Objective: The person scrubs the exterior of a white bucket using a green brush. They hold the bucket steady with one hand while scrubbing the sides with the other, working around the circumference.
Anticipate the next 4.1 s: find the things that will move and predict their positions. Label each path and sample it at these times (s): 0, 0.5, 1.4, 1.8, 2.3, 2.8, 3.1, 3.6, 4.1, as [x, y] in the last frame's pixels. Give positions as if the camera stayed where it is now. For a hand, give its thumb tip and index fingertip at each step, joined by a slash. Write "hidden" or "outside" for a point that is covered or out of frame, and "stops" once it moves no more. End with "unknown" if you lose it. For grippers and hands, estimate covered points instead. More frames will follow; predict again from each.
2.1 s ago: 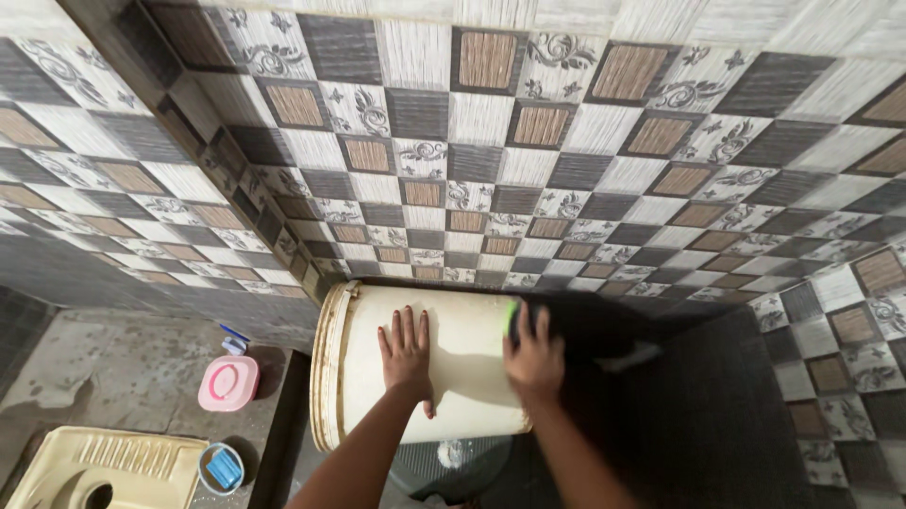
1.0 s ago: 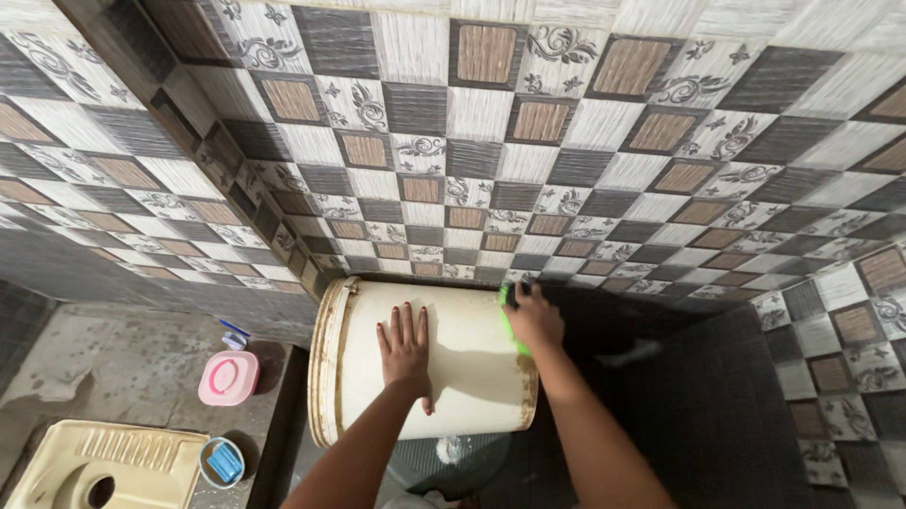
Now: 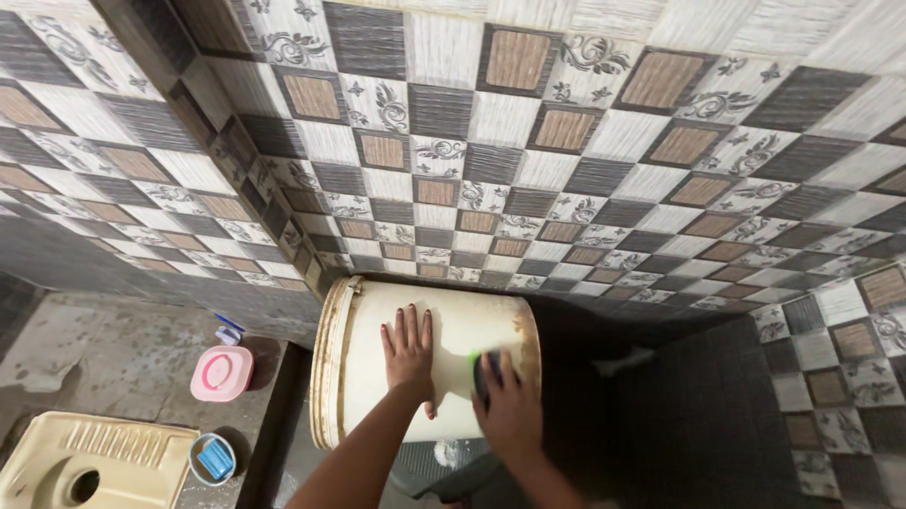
green scrub brush: [484, 375] [464, 304] [505, 389] [513, 309] [516, 346] [525, 407] [516, 319] [520, 398] [527, 351]
right hand: [474, 394]/[483, 351] [458, 319]/[469, 288] [497, 410]/[507, 368] [501, 323]/[518, 294] [504, 360]/[519, 328] [513, 427]/[529, 387] [507, 332]/[521, 303] [510, 421]/[524, 377] [515, 365]/[537, 330]

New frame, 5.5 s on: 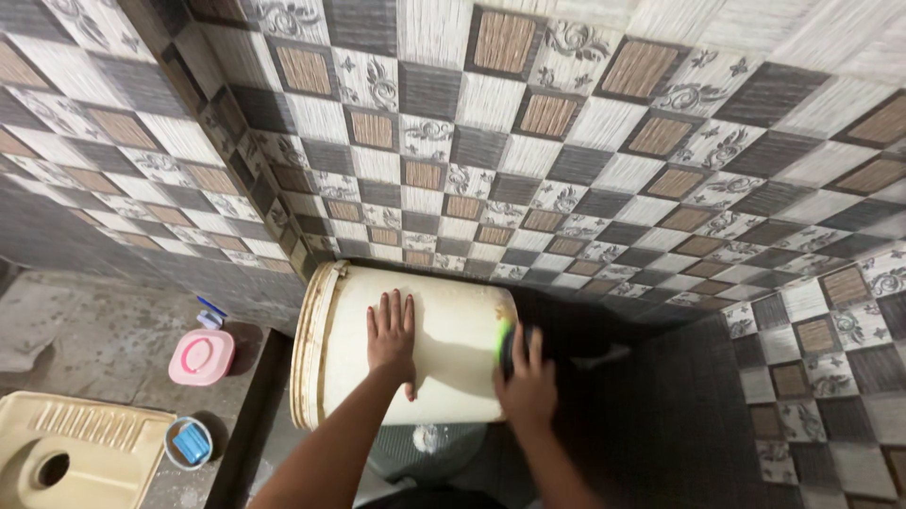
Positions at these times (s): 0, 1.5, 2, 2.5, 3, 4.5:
green scrub brush: [508, 348] [506, 377] [485, 327] [475, 322] [475, 323] [505, 333]
right hand: [495, 368]/[518, 327] [496, 404]/[507, 361] [473, 349]/[487, 310] [461, 341]/[474, 303] [462, 343]/[476, 300] [493, 354]/[509, 313]

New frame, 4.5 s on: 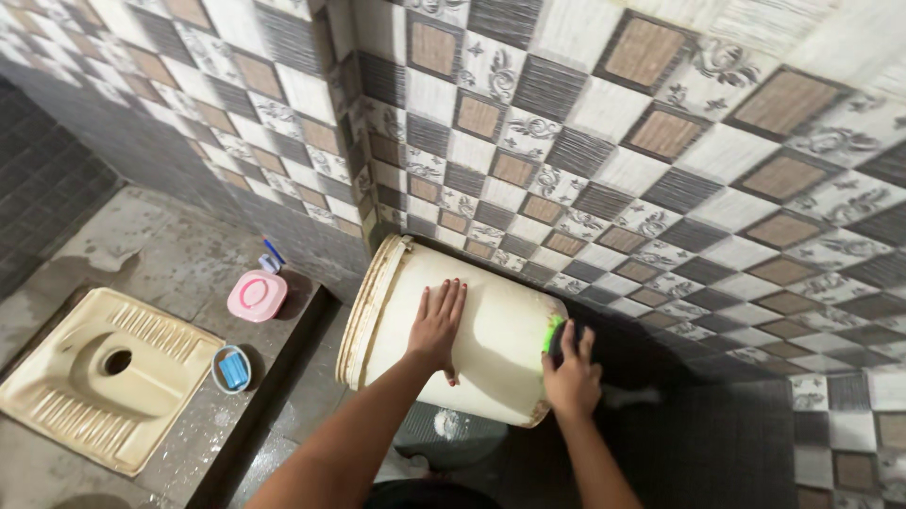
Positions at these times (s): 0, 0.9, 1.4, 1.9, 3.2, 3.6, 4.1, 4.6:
green scrub brush: [556, 339] [389, 321] [448, 259] [391, 307] [446, 254] [392, 288] [396, 282] [414, 248]
white plastic bucket: [453, 334] [467, 324] [461, 316] [463, 317] [460, 312] [463, 316] stops
left hand: [450, 385]/[459, 288] [377, 303]/[370, 305] [377, 300]/[370, 302] [378, 301]/[371, 302] [377, 299]/[371, 302] [384, 301]/[377, 300] [385, 310]/[384, 302] [387, 314]/[381, 307]
right hand: [539, 357]/[565, 320] [369, 343]/[382, 299] [430, 239]/[449, 218] [383, 344]/[391, 285] [429, 244]/[456, 219] [377, 317]/[401, 268] [381, 311]/[401, 261] [396, 249]/[426, 220]

